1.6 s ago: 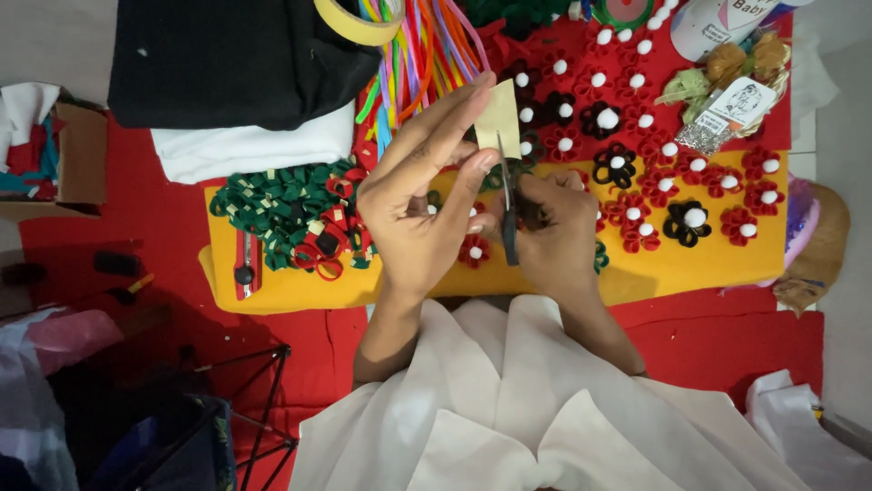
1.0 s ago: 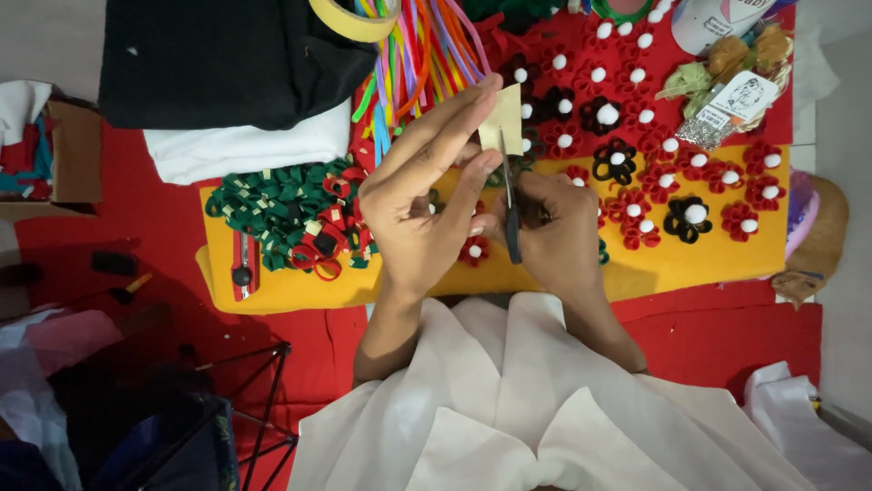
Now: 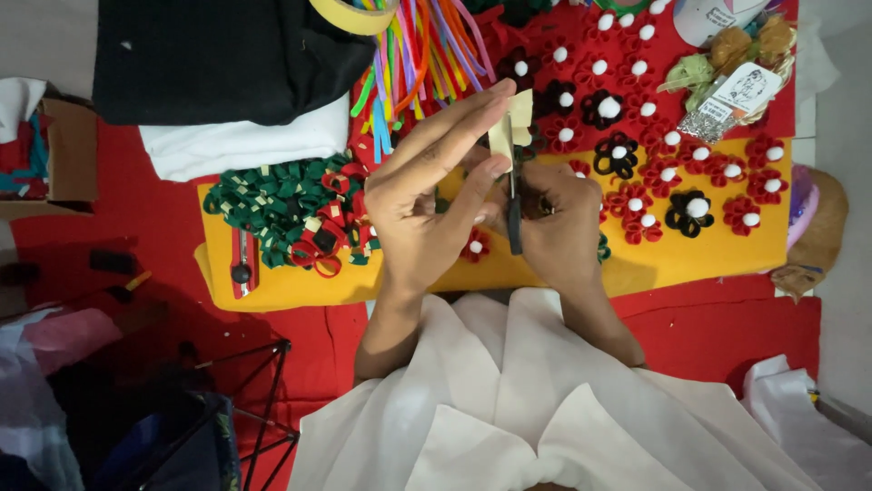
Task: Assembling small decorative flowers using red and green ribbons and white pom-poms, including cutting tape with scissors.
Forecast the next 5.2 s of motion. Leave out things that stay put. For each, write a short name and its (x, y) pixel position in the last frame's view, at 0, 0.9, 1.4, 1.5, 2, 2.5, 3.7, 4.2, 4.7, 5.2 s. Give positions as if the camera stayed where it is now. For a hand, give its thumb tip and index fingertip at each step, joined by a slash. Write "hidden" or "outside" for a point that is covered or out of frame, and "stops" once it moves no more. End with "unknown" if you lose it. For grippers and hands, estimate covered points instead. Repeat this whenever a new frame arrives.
black-handled scissors: (514, 185) (514, 180) (505, 180) (510, 179) (545, 162) (597, 151) (522, 182) (510, 192) (514, 200) (478, 220)
pale yellow tape strip: (501, 128) (502, 144) (481, 149) (480, 156) (439, 132) (490, 178) (450, 166) (448, 176) (433, 191) (425, 178)
tiny yellow tape square: hidden hidden hidden hidden hidden hidden hidden (481, 151) (492, 151) (477, 170)
left hand: (505, 149)/(501, 106) (506, 161)/(498, 115) (481, 164)/(484, 145) (477, 167)/(489, 149) (462, 148)/(441, 122) (513, 196)/(513, 154) (464, 166)/(461, 152) (470, 166)/(468, 156) (445, 185)/(448, 188) (439, 174)/(444, 176)
right hand: (470, 209)/(512, 217) (478, 180)/(534, 220) (469, 199)/(506, 215) (470, 201)/(504, 213) (489, 178)/(499, 185) (511, 156)/(510, 154) (479, 209)/(518, 184) (510, 190)/(526, 213) (474, 238)/(539, 234) (477, 263)/(474, 254)

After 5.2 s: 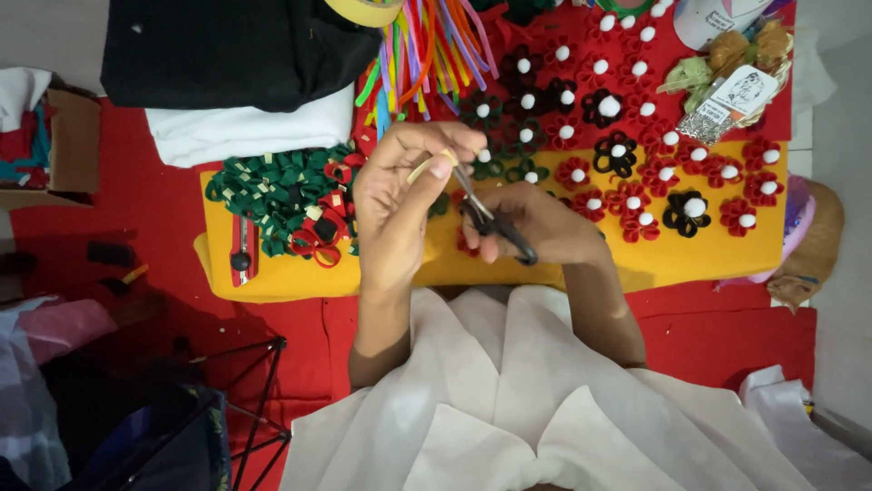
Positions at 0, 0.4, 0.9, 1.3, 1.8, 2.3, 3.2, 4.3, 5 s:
black-handled scissors: (481, 211) (502, 185) (503, 186) (508, 184) (510, 178) (500, 179) (478, 179) (470, 164) (463, 161)
pale yellow tape strip: (432, 162) (459, 149) (463, 147) (466, 145) (464, 149) (450, 151) (423, 151) (424, 131) (418, 128)
tiny yellow tape square: (484, 155) (438, 107) (434, 110) (435, 114) (437, 117) (424, 122) (416, 125) (406, 107) (394, 102)
left hand: (446, 158)/(450, 161) (454, 153)/(455, 145) (455, 152)/(455, 144) (455, 149)/(456, 144) (456, 152)/(458, 145) (440, 153)/(443, 144) (429, 155)/(429, 143) (421, 135)/(424, 125) (414, 130)/(413, 120)
right hand: (480, 252)/(476, 246) (460, 231)/(535, 207) (497, 185)/(545, 207) (467, 211)/(540, 202) (467, 213)/(545, 196) (473, 192)/(532, 190) (480, 181)/(489, 192) (467, 173)/(486, 162) (455, 181)/(477, 171)

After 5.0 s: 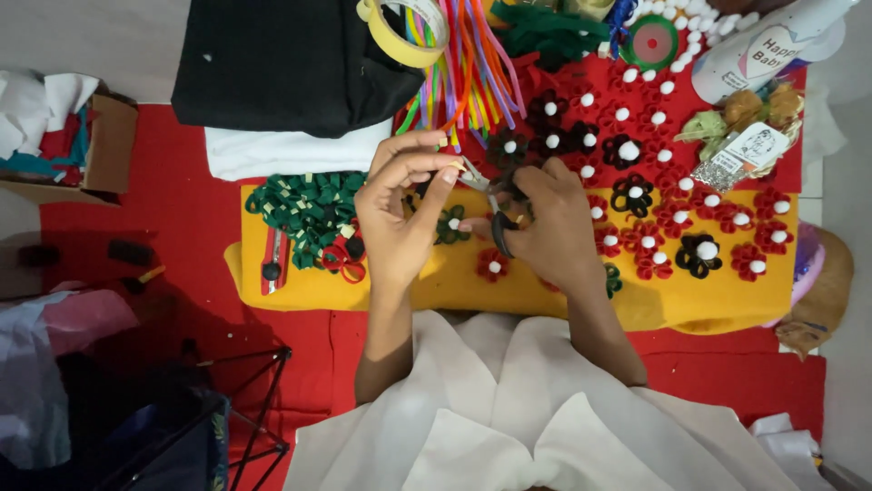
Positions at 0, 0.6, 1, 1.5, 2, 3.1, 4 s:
black-handled scissors: (495, 195) (496, 196) (504, 196) (496, 196) (497, 194) (533, 201) (538, 235)
pale yellow tape strip: (462, 166) (467, 167) (473, 166) (468, 167) (468, 167) (500, 175) (482, 191)
tiny yellow tape square: (443, 142) (445, 141) (460, 146) (456, 149) (457, 148) (503, 153) (548, 189)
left hand: (458, 167)/(458, 159) (459, 168)/(459, 160) (474, 171)/(474, 161) (468, 173)/(470, 161) (465, 171)/(469, 160) (503, 174)/(506, 171) (471, 206)/(497, 185)
right hand: (485, 213)/(507, 205) (483, 214)/(508, 203) (482, 214)/(521, 203) (498, 204)/(509, 204) (496, 202)/(513, 203) (535, 201)/(550, 219) (532, 266)/(526, 277)

